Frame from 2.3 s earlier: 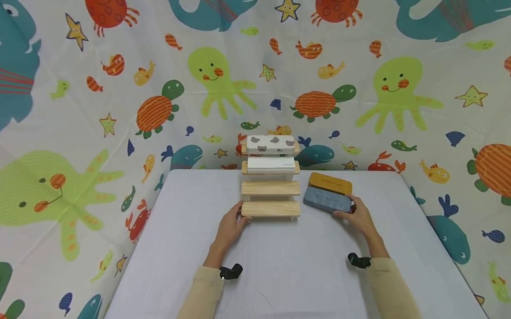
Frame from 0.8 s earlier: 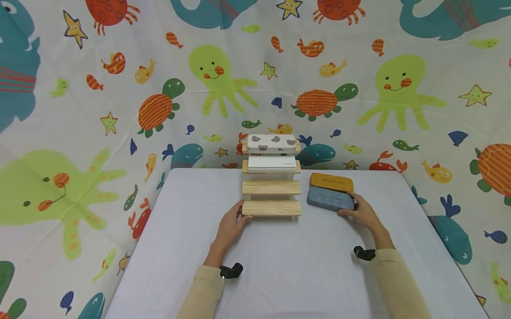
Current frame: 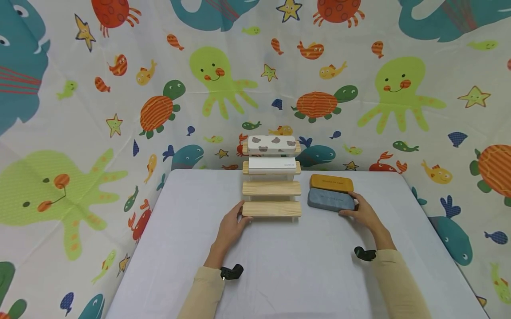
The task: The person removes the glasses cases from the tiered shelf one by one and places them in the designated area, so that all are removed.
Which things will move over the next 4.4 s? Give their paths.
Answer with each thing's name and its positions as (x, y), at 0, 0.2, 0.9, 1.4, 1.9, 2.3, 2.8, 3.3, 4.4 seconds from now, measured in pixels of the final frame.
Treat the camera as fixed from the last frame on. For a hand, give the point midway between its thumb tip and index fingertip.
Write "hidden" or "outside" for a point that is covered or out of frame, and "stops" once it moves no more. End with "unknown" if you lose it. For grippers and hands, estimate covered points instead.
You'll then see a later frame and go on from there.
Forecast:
right hand: (341, 202) (341, 202) (343, 198) (341, 189) (335, 184) (330, 181) (323, 178) (316, 176) (298, 174)

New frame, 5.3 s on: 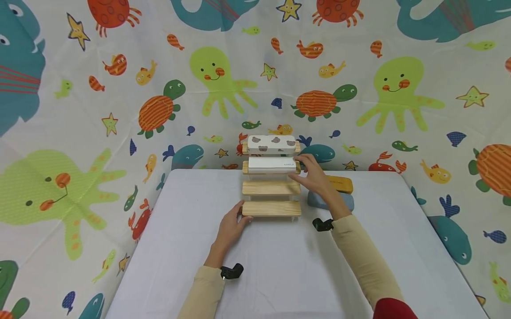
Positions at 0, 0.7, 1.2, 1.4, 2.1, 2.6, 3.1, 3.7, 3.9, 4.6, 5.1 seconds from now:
plain white glasses case: (272, 164) (272, 164) (272, 163) (272, 164) (271, 165) (271, 165) (271, 167) (274, 168) (275, 169) (277, 170) (282, 170)

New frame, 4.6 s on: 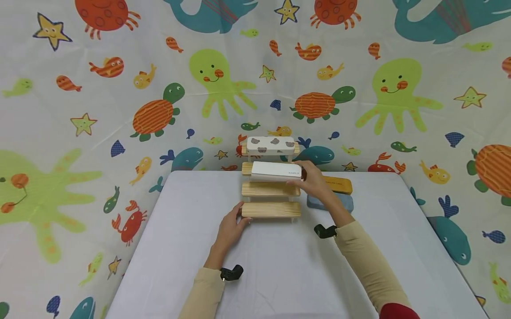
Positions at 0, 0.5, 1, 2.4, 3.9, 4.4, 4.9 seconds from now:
plain white glasses case: (276, 171) (281, 171) (285, 172) (298, 178) (321, 200) (331, 208) (336, 213)
right hand: (286, 173) (291, 173) (296, 174) (309, 182) (332, 204) (341, 212) (347, 216)

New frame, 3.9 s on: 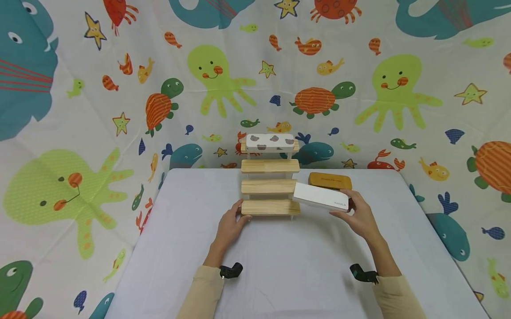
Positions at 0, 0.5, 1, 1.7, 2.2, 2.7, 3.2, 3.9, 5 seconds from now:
plain white glasses case: (321, 197) (331, 205) (336, 210) (333, 213) stops
right hand: (331, 201) (340, 209) (347, 213) (344, 217) stops

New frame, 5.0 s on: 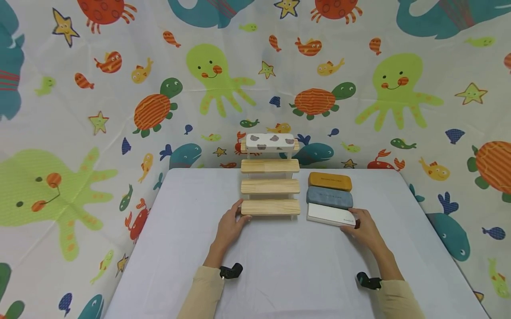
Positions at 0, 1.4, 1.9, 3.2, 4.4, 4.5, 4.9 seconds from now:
right hand: (342, 220) (342, 196) (336, 189) (317, 172) (302, 159) (301, 157) (297, 153)

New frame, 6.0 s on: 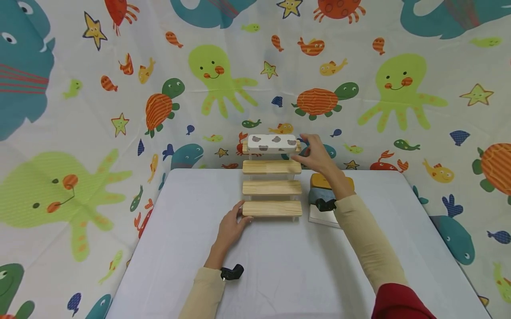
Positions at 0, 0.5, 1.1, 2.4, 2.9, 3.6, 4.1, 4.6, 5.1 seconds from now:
left hand: (243, 210) (243, 209) (243, 210) (243, 209) (239, 202) (238, 198) (231, 202) (232, 207) (232, 208)
right hand: (292, 145) (288, 144) (287, 143) (280, 142) stops

